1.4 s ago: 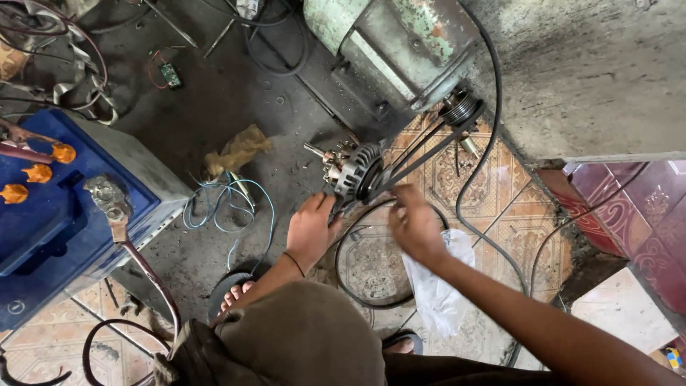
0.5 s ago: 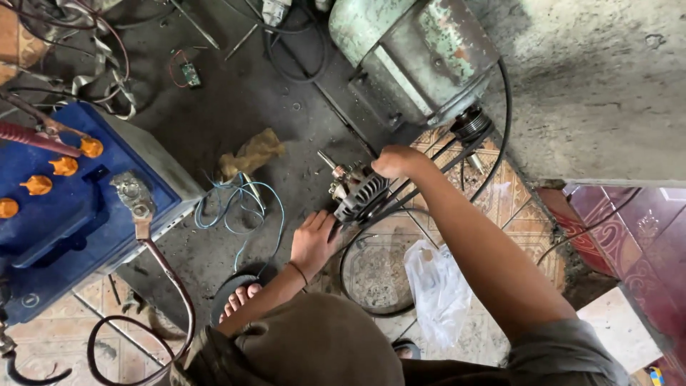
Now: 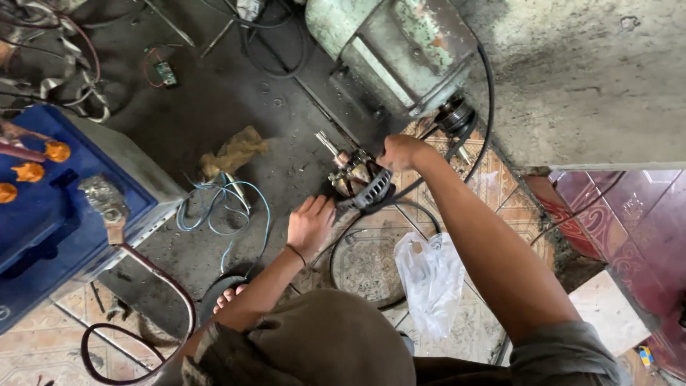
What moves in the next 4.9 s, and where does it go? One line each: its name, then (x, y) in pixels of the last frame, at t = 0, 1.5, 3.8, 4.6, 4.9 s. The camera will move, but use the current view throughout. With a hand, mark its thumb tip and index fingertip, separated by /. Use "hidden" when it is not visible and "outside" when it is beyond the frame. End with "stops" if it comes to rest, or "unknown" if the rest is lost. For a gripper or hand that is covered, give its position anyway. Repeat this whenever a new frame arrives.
metal alternator rotor assembly: (361, 179) (353, 171) (354, 167) (357, 169) (361, 169)
left hand: (334, 208)/(335, 203) (333, 206)/(330, 200) (255, 0)/outside (241, 149)/(227, 121) (237, 153)/(216, 128)
right hand: (378, 167)/(392, 168) (346, 209)/(383, 157) (346, 200)/(379, 144) (352, 206)/(380, 135) (354, 213)/(378, 125)

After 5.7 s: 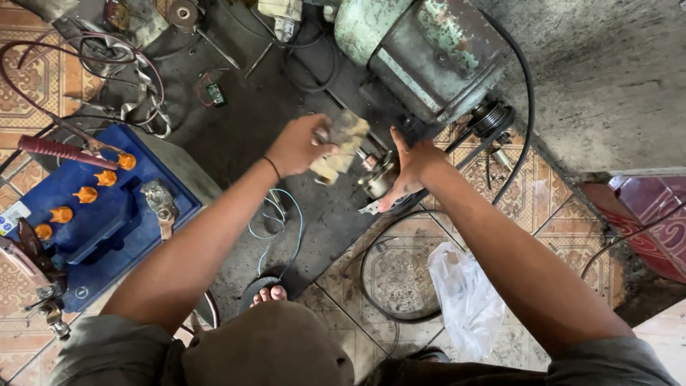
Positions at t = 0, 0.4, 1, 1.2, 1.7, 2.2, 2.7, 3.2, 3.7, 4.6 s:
worn piece of sandpaper: (339, 145) (358, 149) (365, 152) (366, 152) (366, 153) (366, 157) (362, 157) (363, 158) (363, 159) (362, 153)
left hand: (339, 150)/(332, 130) (351, 151)/(353, 129) (358, 158)/(360, 144) (361, 159)/(361, 146) (358, 161)/(367, 155) (361, 165)/(366, 161) (360, 166)/(364, 159) (361, 168)/(364, 161) (362, 170)/(364, 165) (367, 161)/(373, 149)

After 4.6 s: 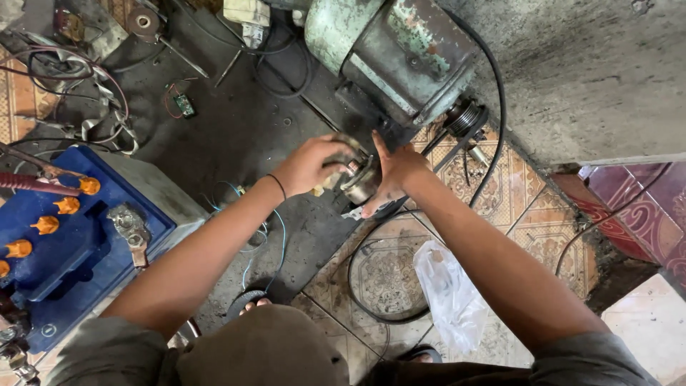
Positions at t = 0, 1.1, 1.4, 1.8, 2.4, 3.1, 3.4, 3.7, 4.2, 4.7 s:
left hand: (347, 166)/(352, 153) (351, 165)/(349, 136) (350, 164)/(349, 135) (349, 164)/(349, 136) (350, 164)/(351, 137) stops

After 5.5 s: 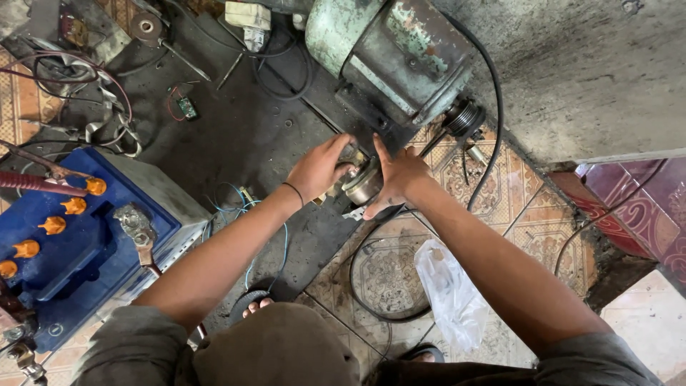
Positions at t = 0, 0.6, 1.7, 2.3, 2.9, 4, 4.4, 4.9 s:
worn piece of sandpaper: (347, 160) (346, 159) (345, 161) (298, 129) (301, 139) (280, 167) (280, 144) (290, 134)
left hand: (352, 166)/(353, 141) (350, 166)/(352, 139) (347, 161)/(351, 142) (272, 84)/(282, 102) (269, 102)/(339, 91) (287, 157)/(287, 153) (289, 168)/(264, 140) (292, 148)/(282, 141)

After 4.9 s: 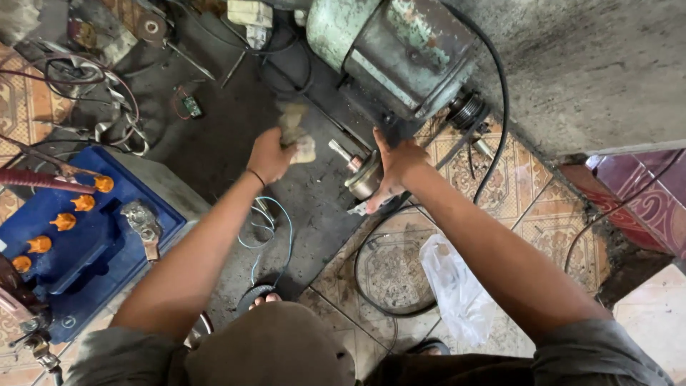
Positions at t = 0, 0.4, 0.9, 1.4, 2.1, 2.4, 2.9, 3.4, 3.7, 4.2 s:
worn piece of sandpaper: (295, 133) (338, 139) (358, 149) (352, 124) (353, 146) (364, 143) stops
left hand: (297, 146)/(287, 140) (337, 152)/(328, 135) (350, 159)/(346, 139) (344, 151)/(336, 132) (356, 165)/(346, 139) (355, 161)/(348, 143) (352, 162)/(347, 144) stops
right hand: (364, 219)/(379, 130) (364, 220)/(382, 130) (367, 214)/(385, 137) (367, 215)/(389, 135) (367, 217)/(387, 133) (368, 216)/(389, 145) stops

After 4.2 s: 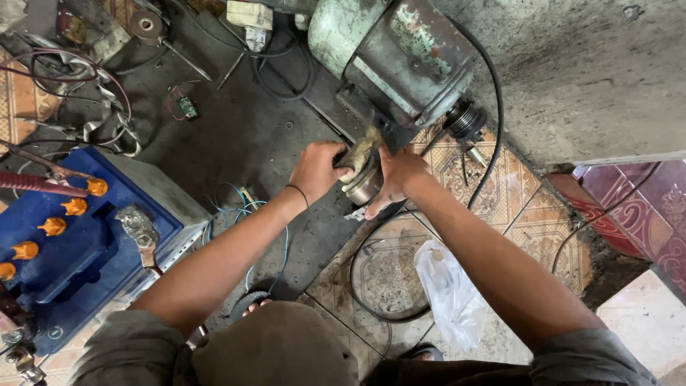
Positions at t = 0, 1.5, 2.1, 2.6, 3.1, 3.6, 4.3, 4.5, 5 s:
worn piece of sandpaper: (361, 151) (361, 149) (360, 148) (361, 147) (360, 147) (360, 148) (345, 137) (358, 145) (362, 149)
left hand: (351, 171)/(345, 149) (350, 166)/(347, 149) (351, 167)/(348, 147) (351, 166)/(346, 144) (351, 166)/(346, 143) (351, 169)/(347, 148) (343, 158)/(337, 146) (349, 167)/(343, 156) (351, 165)/(348, 147)

